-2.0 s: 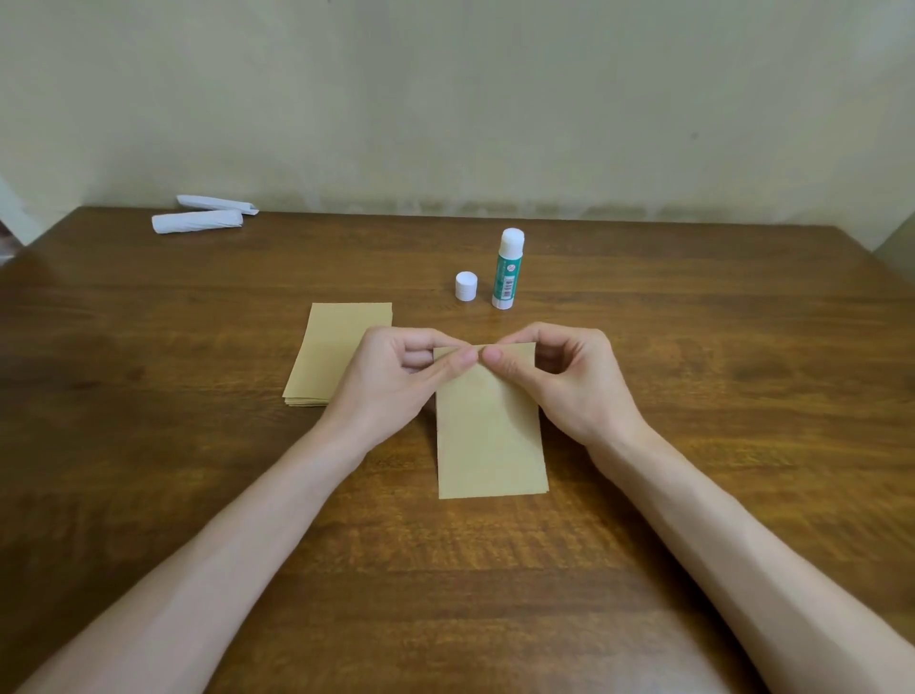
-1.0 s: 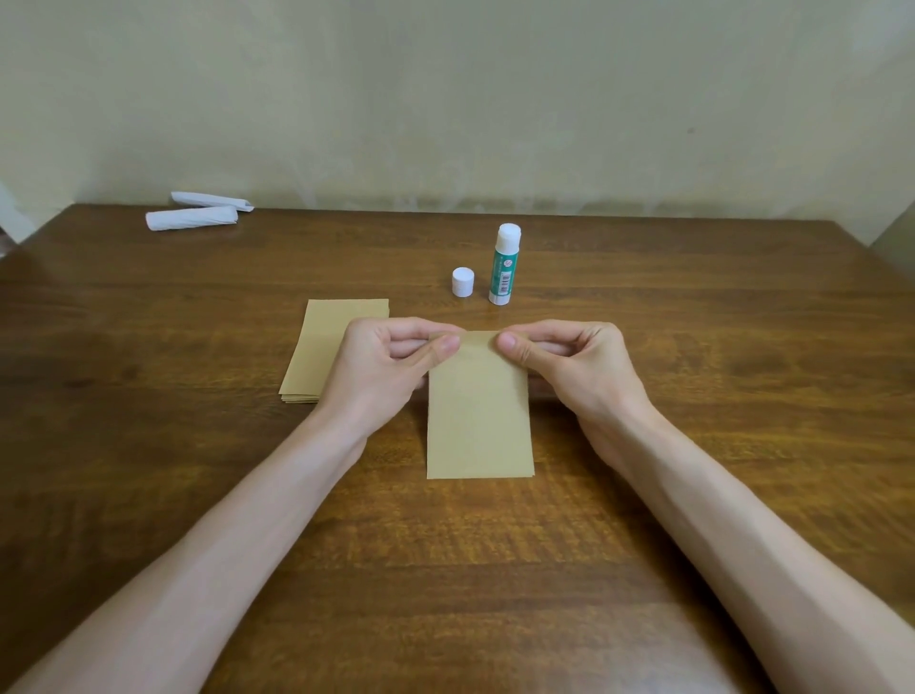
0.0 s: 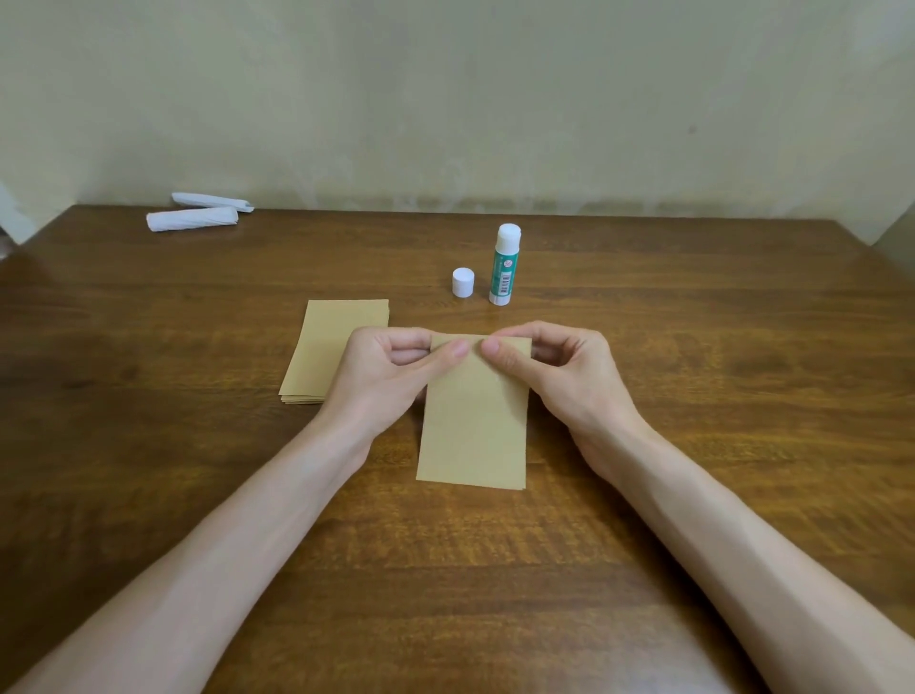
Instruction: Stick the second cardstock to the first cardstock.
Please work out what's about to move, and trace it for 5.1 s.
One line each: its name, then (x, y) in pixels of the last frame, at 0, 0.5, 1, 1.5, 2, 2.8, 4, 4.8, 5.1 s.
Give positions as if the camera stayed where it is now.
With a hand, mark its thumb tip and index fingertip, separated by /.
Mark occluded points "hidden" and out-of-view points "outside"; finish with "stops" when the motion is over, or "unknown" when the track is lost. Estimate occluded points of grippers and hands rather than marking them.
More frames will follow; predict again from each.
glued tan cardstock pair: (476, 411) (476, 404) (470, 390) (480, 381) (482, 397) (475, 391) (482, 387) (477, 374) (483, 373)
left hand: (465, 343)/(468, 342) (471, 351)/(468, 344) (450, 336)/(456, 344) (457, 338)/(458, 344) (471, 352)/(472, 350) (462, 348)/(458, 361) (470, 353)/(470, 348) (468, 348)/(464, 342) (473, 352)/(472, 340)
right hand: (487, 346)/(487, 344) (484, 357)/(485, 353) (497, 345)/(497, 356) (493, 336)/(494, 330) (485, 350)/(487, 341) (491, 343)/(501, 369) (487, 353)/(486, 339) (501, 344)/(500, 354) (488, 349)/(489, 333)

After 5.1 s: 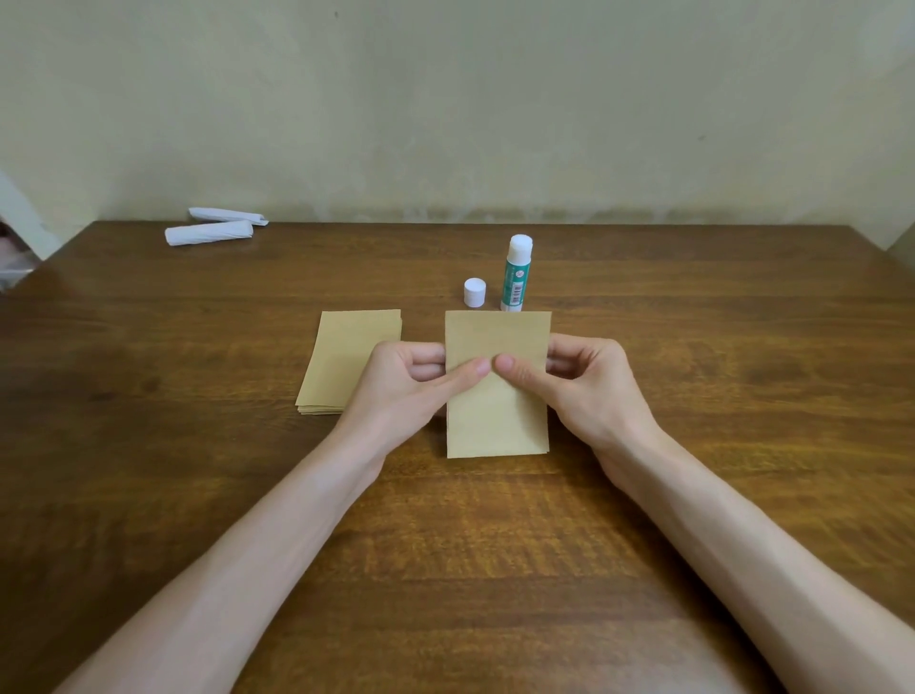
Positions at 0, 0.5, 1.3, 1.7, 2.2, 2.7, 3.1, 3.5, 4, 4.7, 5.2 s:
glued tan cardstock pair: (497, 384) (495, 377) (484, 368) (487, 359) (494, 358) (492, 360) (487, 353) (500, 355) (495, 362) (484, 350) (496, 343)
left hand: (488, 363)/(487, 350) (485, 365)/(485, 357) (473, 357)/(471, 349) (476, 357)/(477, 348) (481, 361)/(482, 357) (474, 359)/(477, 362) (469, 352)/(472, 347) (481, 360)/(487, 360) (476, 364)/(481, 372) (466, 351)/(471, 358) (485, 369)/(485, 362)
right hand: (502, 360)/(503, 343) (503, 364)/(501, 348) (510, 361)/(510, 369) (515, 352)/(512, 357) (502, 364)/(496, 349) (506, 360)/(502, 358) (512, 357)/(510, 369) (499, 364)/(497, 348) (498, 369)/(495, 357) (504, 365)/(508, 379) (502, 367)/(499, 352)

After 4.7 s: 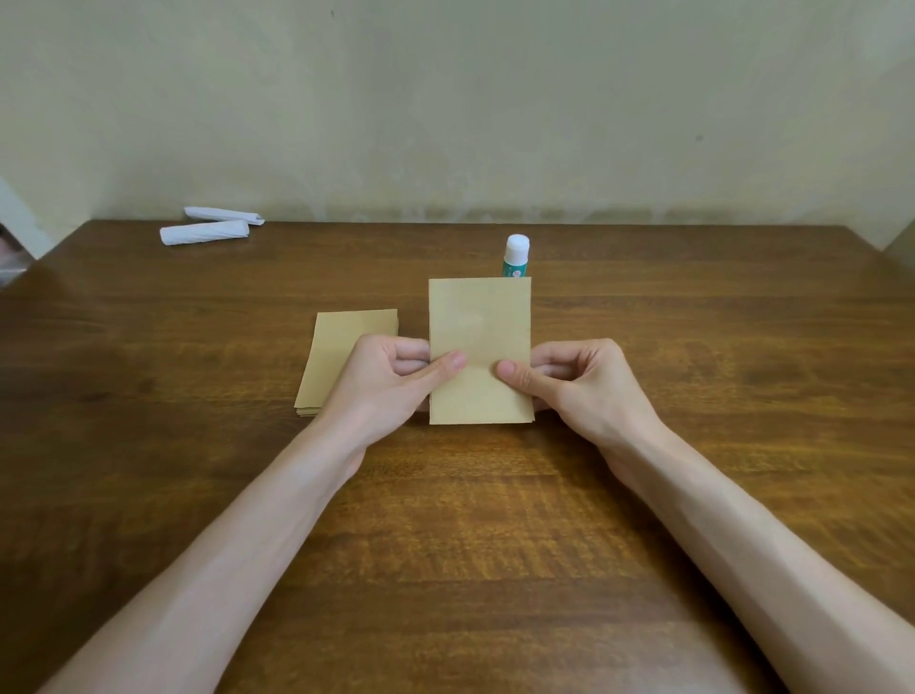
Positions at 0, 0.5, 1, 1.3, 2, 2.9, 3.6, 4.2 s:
glued tan cardstock pair: (480, 351) (492, 343) (488, 337) (488, 329) (486, 322) (487, 326) (479, 332) (494, 316)
left hand: (463, 351)/(467, 358) (482, 369)/(482, 362) (465, 357)/(469, 361) (467, 352)/(469, 353) (478, 365)/(477, 359) (487, 366)/(484, 355) (478, 372)/(473, 369) (473, 353)/(470, 353)
right hand: (501, 366)/(504, 379) (499, 367)/(496, 352) (508, 358)/(510, 379) (512, 355)/(514, 374) (506, 359)/(499, 364) (500, 368)/(498, 361) (509, 374)/(502, 379) (548, 327)/(554, 346)

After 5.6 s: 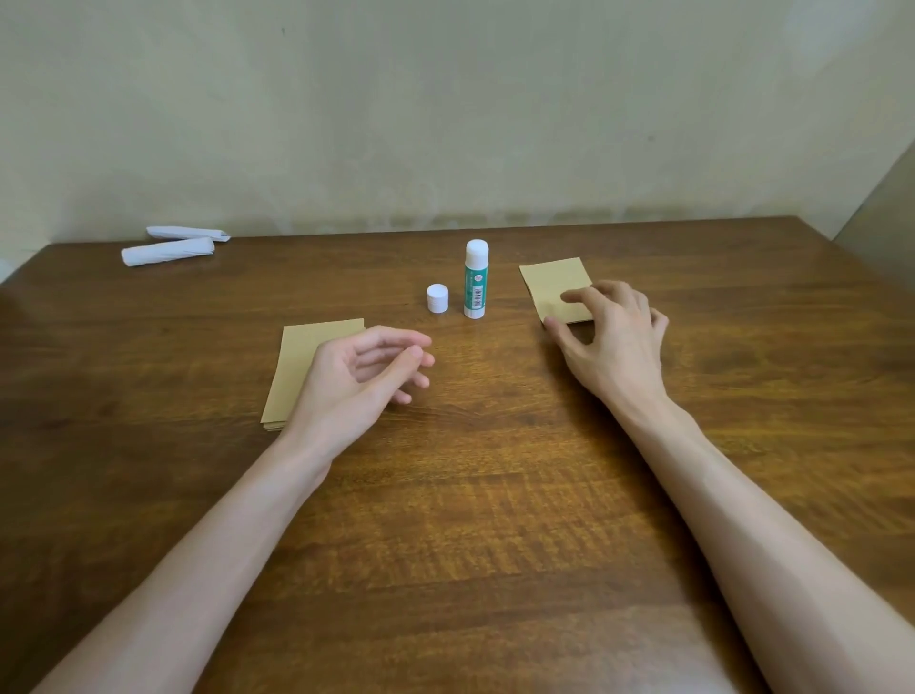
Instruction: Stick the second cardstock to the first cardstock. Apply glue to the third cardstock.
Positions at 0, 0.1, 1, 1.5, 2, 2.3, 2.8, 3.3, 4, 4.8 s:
single tan cardstock sheet: (307, 362) (307, 362) (370, 369) (466, 402) (481, 406) (481, 406) (479, 405) (479, 413) (473, 421) (467, 420)
green and white glue stick: (476, 279) (476, 279) (476, 279) (476, 279) (476, 279) (451, 282) (448, 316) (364, 382) (317, 408) (290, 417)
left hand: (418, 349)/(427, 341) (400, 341)/(408, 330) (386, 324)/(376, 313) (444, 394)/(451, 365) (455, 393)/(460, 369) (439, 384)/(445, 360) (435, 420)/(431, 365) (445, 431)/(435, 367) (449, 434)/(428, 361) (446, 433)/(425, 356)
right hand: (551, 315)/(568, 296) (547, 315)/(559, 298) (454, 365)/(454, 353) (493, 373)/(470, 353) (476, 311)/(505, 275) (463, 289)/(482, 272) (503, 289)/(509, 300) (445, 366)/(446, 353) (436, 386)/(424, 352) (419, 390)/(424, 350)

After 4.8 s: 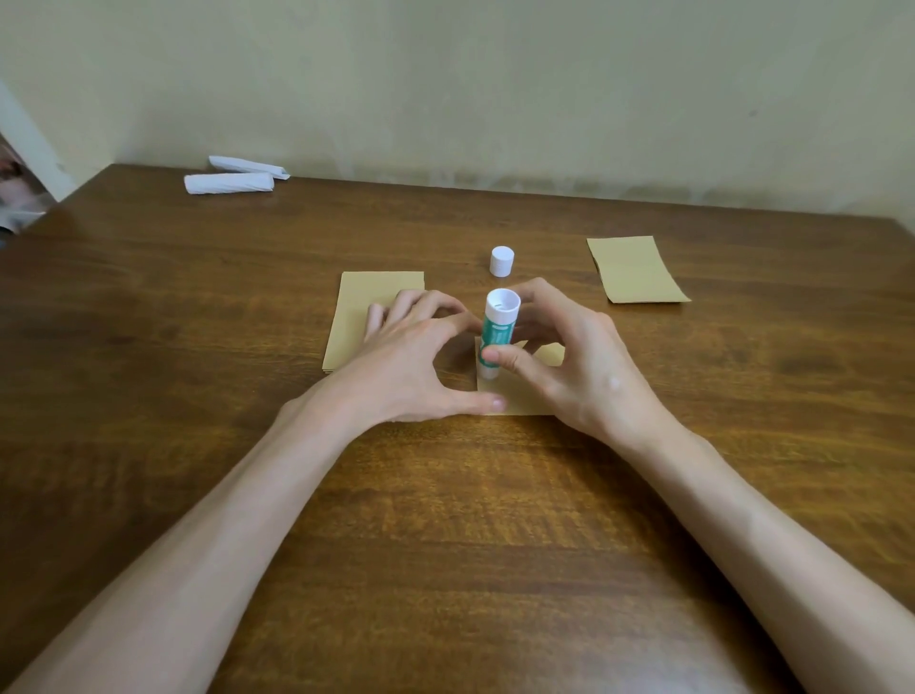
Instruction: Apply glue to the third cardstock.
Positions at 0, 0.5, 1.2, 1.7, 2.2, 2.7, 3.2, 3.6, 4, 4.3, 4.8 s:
green and white glue stick: (496, 333) (495, 326) (491, 310) (494, 299) (501, 331) (497, 330) (498, 312) (512, 287) (497, 331) (497, 332) (492, 317)
left hand: (507, 399)/(487, 320) (506, 398)/(483, 314) (504, 400)/(473, 300) (505, 403)/(471, 283) (504, 401)/(475, 290) (506, 398)/(481, 302) (506, 398)/(482, 319) (506, 400)/(476, 314) stops
right hand: (487, 351)/(497, 310) (489, 344)/(499, 308) (488, 324)/(495, 287) (494, 313)/(501, 277) (498, 344)/(500, 307) (486, 349)/(503, 309) (493, 328)/(506, 290) (506, 304)/(516, 272) (484, 353)/(503, 315) (491, 353)/(500, 317) (483, 336)/(498, 300)

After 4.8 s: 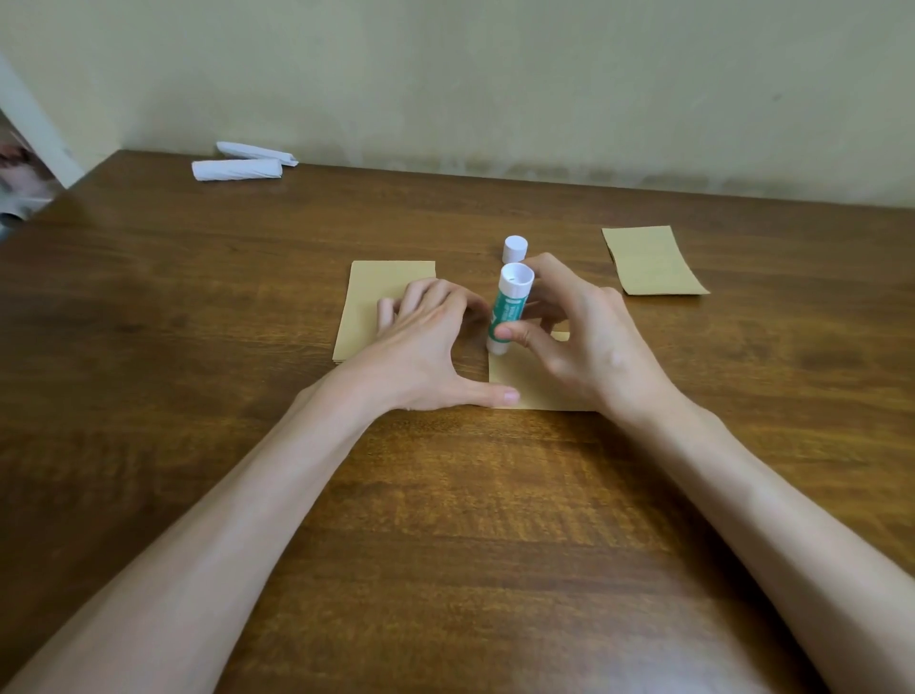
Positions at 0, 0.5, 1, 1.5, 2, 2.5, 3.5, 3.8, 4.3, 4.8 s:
green and white glue stick: (508, 308) (515, 287) (506, 328) (509, 322) (507, 295) (529, 301) (533, 295) (552, 298) (576, 300) (599, 302)
left hand: (521, 391)/(489, 301) (519, 392)/(486, 307) (519, 392)/(489, 303) (520, 392)/(490, 304) (519, 390)/(485, 299) (517, 393)/(493, 314) (517, 395)/(502, 328) stops
right hand: (497, 328)/(513, 291) (509, 305)/(523, 268) (494, 353)/(509, 310) (501, 343)/(506, 308) (497, 315)/(515, 284) (516, 318)/(533, 284) (523, 311)/(537, 280) (550, 316)/(560, 289) (574, 321)/(582, 292) (597, 322)/(606, 294)

